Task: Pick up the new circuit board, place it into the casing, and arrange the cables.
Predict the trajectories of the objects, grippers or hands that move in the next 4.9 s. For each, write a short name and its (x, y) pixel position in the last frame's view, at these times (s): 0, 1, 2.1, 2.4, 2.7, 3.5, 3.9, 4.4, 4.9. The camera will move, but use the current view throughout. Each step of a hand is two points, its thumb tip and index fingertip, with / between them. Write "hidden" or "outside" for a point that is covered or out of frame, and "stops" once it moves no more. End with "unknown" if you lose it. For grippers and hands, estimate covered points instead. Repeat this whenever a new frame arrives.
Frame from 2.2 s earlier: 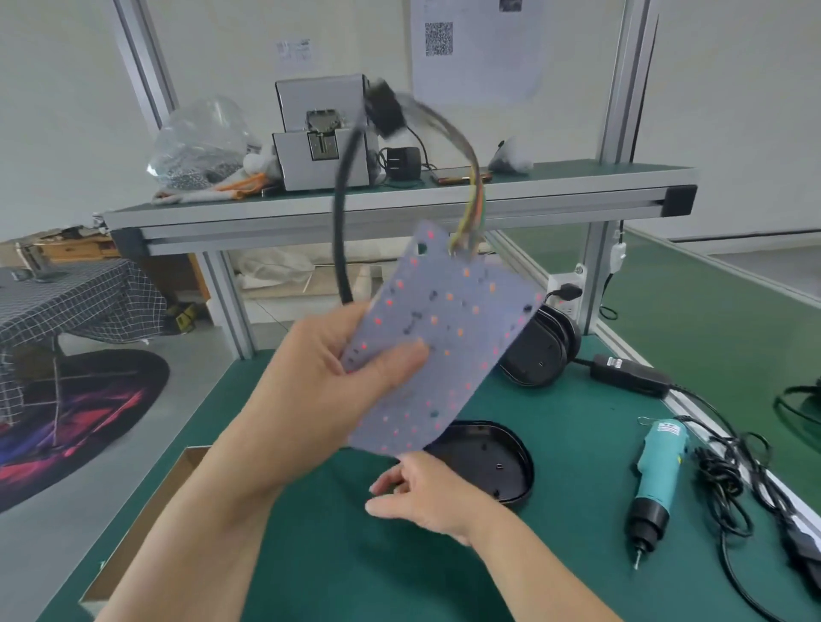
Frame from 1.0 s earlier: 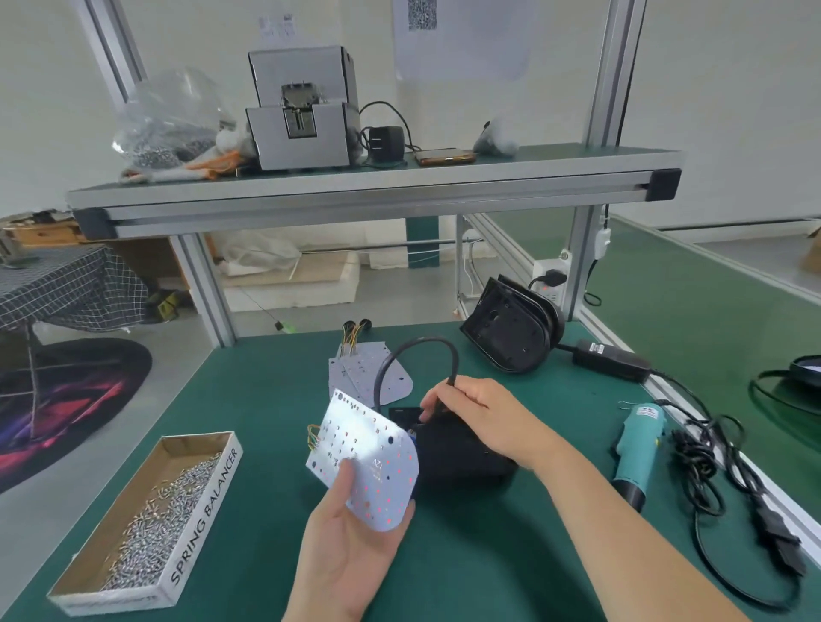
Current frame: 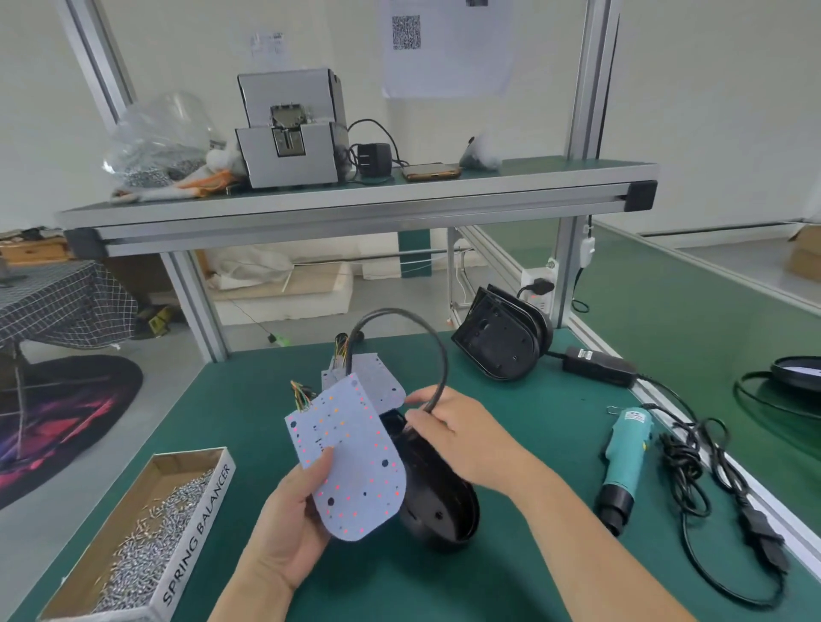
white LED circuit board with cable: (346, 458) (357, 447) (385, 469) (373, 478) (367, 468) (371, 512) (333, 467) (362, 464) (378, 484)
black plastic casing: (428, 485) (414, 516) (403, 507) (396, 476) (393, 481) (406, 501) (364, 464) (377, 462) (390, 473)
left hand: (327, 454)/(351, 441) (332, 437)/(357, 427) (373, 464)/(394, 457) (361, 472)/(385, 467) (359, 475)/(377, 459) (363, 505)/(383, 492) (319, 471)/(346, 450) (341, 457)/(360, 429) (359, 480)/(383, 450)
right hand: (411, 412)/(418, 445) (425, 358)/(404, 388) (435, 423)/(422, 394) (483, 359)/(442, 349) (465, 382)/(436, 387) (363, 302)/(355, 305) (387, 386)/(371, 375) (419, 386)/(415, 400) (408, 402)/(418, 391)

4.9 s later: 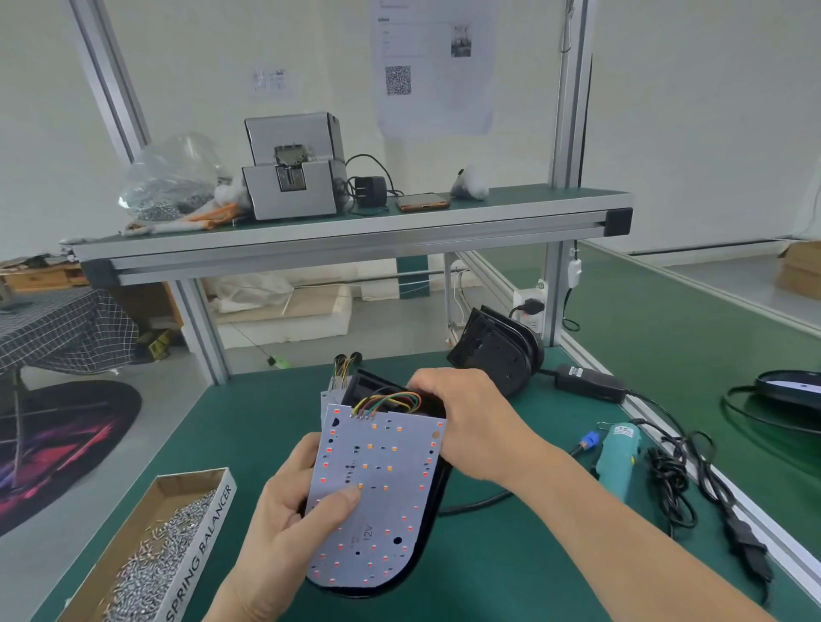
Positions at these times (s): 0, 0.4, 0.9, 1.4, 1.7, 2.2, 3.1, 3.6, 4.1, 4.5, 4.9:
white LED circuit board with cable: (373, 495) (388, 491) (378, 491) (384, 504) (374, 509) (374, 513) (403, 511) (394, 551) (378, 569) (377, 578) (370, 561)
black plastic casing: (385, 485) (393, 481) (379, 497) (386, 505) (384, 515) (385, 516) (404, 512) (392, 557) (376, 576) (375, 585) (369, 568)
left hand: (356, 492)/(379, 463) (368, 483)/(382, 497) (350, 474)/(368, 439) (366, 481)/(382, 447) (352, 483)/(362, 451) (346, 481)/(353, 459) (368, 464)/(316, 404) (367, 491)/(360, 457) (356, 487)/(352, 476) (365, 494)/(353, 475) (360, 483)/(349, 469)
right hand: (402, 419)/(411, 407) (403, 424)/(409, 408) (397, 439)/(386, 421) (394, 435)/(387, 411) (409, 394)/(383, 409) (439, 344)/(383, 404) (435, 407)/(458, 438) (416, 471)/(413, 467) (399, 477)/(399, 480) (400, 471)/(372, 505) (399, 448)/(401, 521)

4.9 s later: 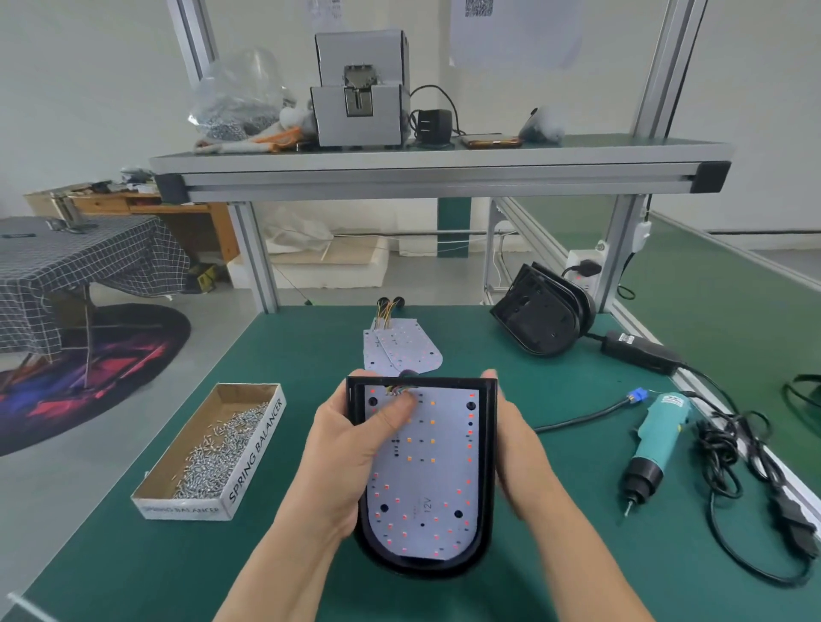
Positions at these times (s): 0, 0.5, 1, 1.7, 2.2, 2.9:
white LED circuit board with cable: (422, 471) (424, 451) hidden hidden hidden hidden
black plastic casing: (422, 475) (428, 454) (376, 470) (377, 497) (412, 468) (375, 438)
left hand: (417, 401)/(406, 388) (428, 399)/(413, 393) (442, 388)/(401, 419) (422, 370)/(400, 398) (409, 390)/(385, 412) (390, 395)/(389, 374)
right hand: (455, 376)/(449, 443) (462, 402)/(460, 394) (396, 464)/(390, 435) (429, 320)/(419, 337) (485, 297)/(475, 316) (394, 377)/(410, 391)

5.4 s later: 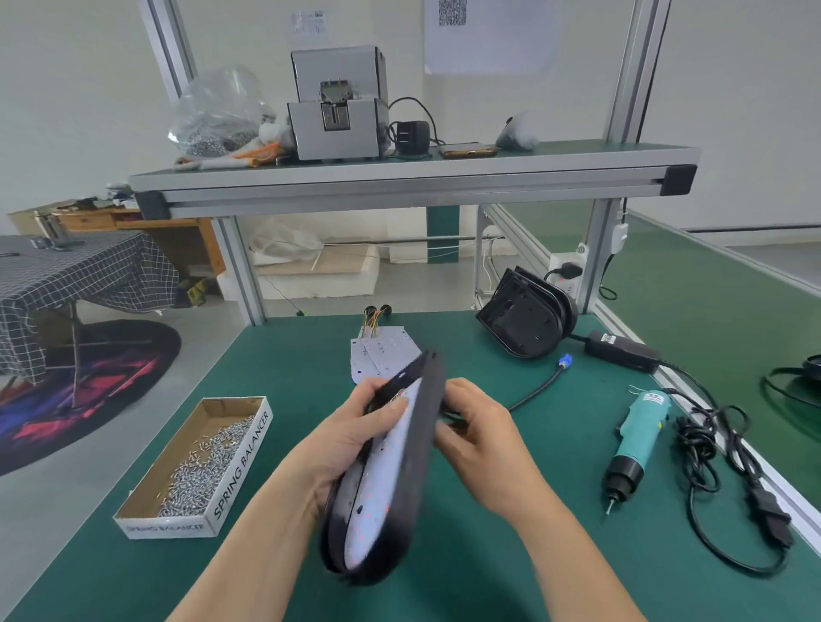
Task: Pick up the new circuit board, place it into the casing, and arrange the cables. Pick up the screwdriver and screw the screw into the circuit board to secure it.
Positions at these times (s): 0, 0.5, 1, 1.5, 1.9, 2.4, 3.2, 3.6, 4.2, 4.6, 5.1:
white LED circuit board with cable: (380, 472) (425, 484) (424, 478) (425, 478) (425, 478) (426, 478) (433, 486) (429, 479) stops
black plastic casing: (389, 468) (426, 482) (425, 475) (425, 475) (425, 476) (426, 476) (430, 478) (425, 471) stops
teal electric screwdriver: (636, 444) (636, 444) (636, 444) (636, 444) (636, 444) (636, 444) (636, 444) (636, 444) (624, 412) (547, 358) (521, 345)
small bunch of silver screws: hidden hidden hidden hidden hidden (219, 439) (421, 449) (418, 454) (422, 457) (423, 452) (425, 446)
left hand: (414, 406)/(409, 397) (430, 421)/(422, 395) (418, 419)/(409, 408) (264, 400)/(272, 399) (221, 465)/(236, 459) (222, 438)/(223, 445) (424, 417)/(429, 426) (430, 424)/(441, 433) (436, 438)/(437, 434) (432, 433)/(440, 434) (431, 432)/(438, 434)
right hand: (418, 420)/(404, 397) (443, 426)/(435, 415) (444, 435)/(446, 431) (445, 448)/(454, 437) (444, 449)/(454, 439) (444, 447)/(454, 438) (441, 443)/(454, 436) (529, 407)/(548, 401) (585, 409)/(598, 397) (526, 333)/(537, 339) (494, 330)/(502, 333)

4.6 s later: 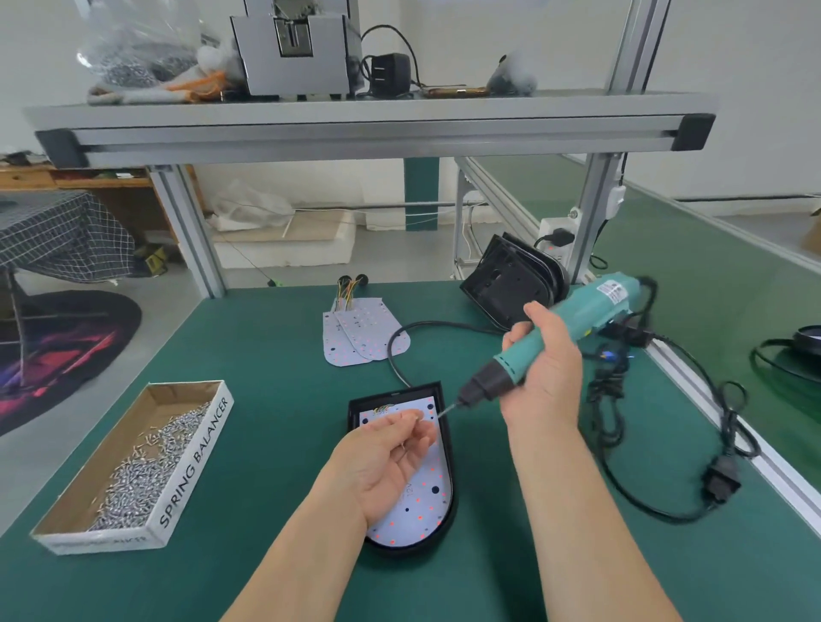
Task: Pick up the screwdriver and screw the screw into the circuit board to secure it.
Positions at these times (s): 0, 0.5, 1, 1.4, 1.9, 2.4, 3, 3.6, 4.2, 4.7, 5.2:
teal electric screwdriver: (549, 337) (521, 323) (525, 327) (542, 331) (510, 312) (505, 313) (492, 314) (493, 319) (558, 353) (559, 375) (560, 378)
small bunch of silver screws: (405, 442) (407, 435) (414, 421) hidden hidden hidden hidden hidden (392, 451) (389, 467) (388, 473)
left hand: (415, 420)/(424, 421) (414, 419)/(422, 421) (414, 421)/(419, 419) (411, 405)/(419, 408) (440, 431)/(418, 426) (441, 428)/(424, 420) (439, 426)/(429, 416) (442, 430)/(433, 416) (385, 457)/(397, 441) (383, 467)/(402, 459) (383, 479)/(397, 472)
right hand: (523, 307)/(536, 315) (487, 304)/(496, 308) (488, 312)/(497, 317) (511, 312)/(519, 320) (476, 304)/(484, 316) (466, 308)/(477, 318) (456, 308)/(463, 315) (456, 308)/(466, 323) (530, 316)/(531, 338) (527, 335)/(530, 356) (525, 336)/(524, 351)

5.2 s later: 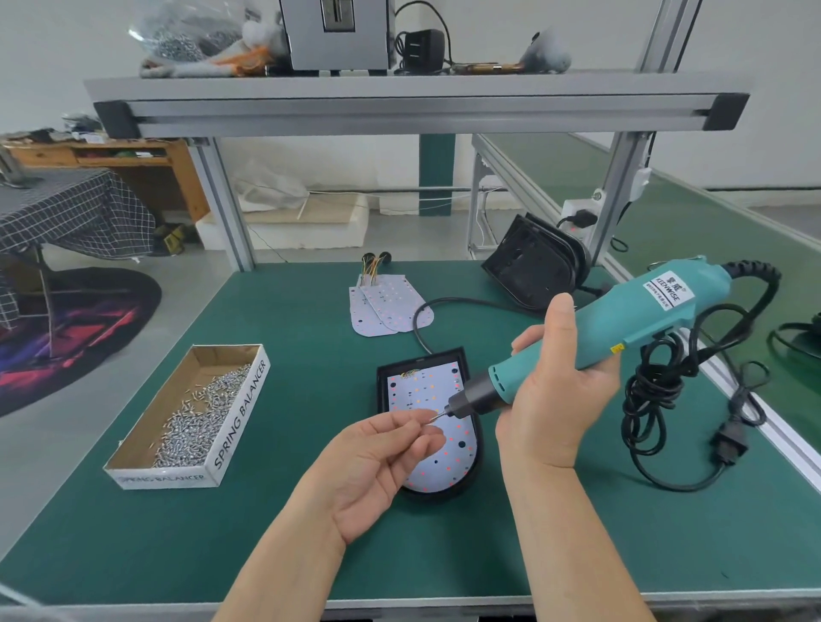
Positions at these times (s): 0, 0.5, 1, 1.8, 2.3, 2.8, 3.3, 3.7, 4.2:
teal electric screwdriver: (597, 331) (608, 333) (620, 333) (605, 331) (577, 309) (523, 335) (513, 331) (546, 333) (568, 314)
small bunch of silver screws: (425, 425) (432, 423) (436, 424) (439, 414) hidden hidden hidden hidden hidden
left hand: (420, 429)/(432, 424) (430, 423)/(441, 422) (436, 434)/(447, 423) (438, 426)/(443, 406) (401, 400)/(355, 428) (440, 423)/(421, 418) (440, 423)/(421, 419) (435, 417)/(413, 426) (363, 404)/(377, 401)
right hand: (563, 295)/(561, 309) (568, 299)/(566, 320) (581, 302)/(578, 324) (570, 297)/(577, 307) (526, 291)/(534, 310) (479, 326)/(486, 344) (468, 330)/(482, 358) (494, 318)/(495, 338) (539, 281)/(539, 305)

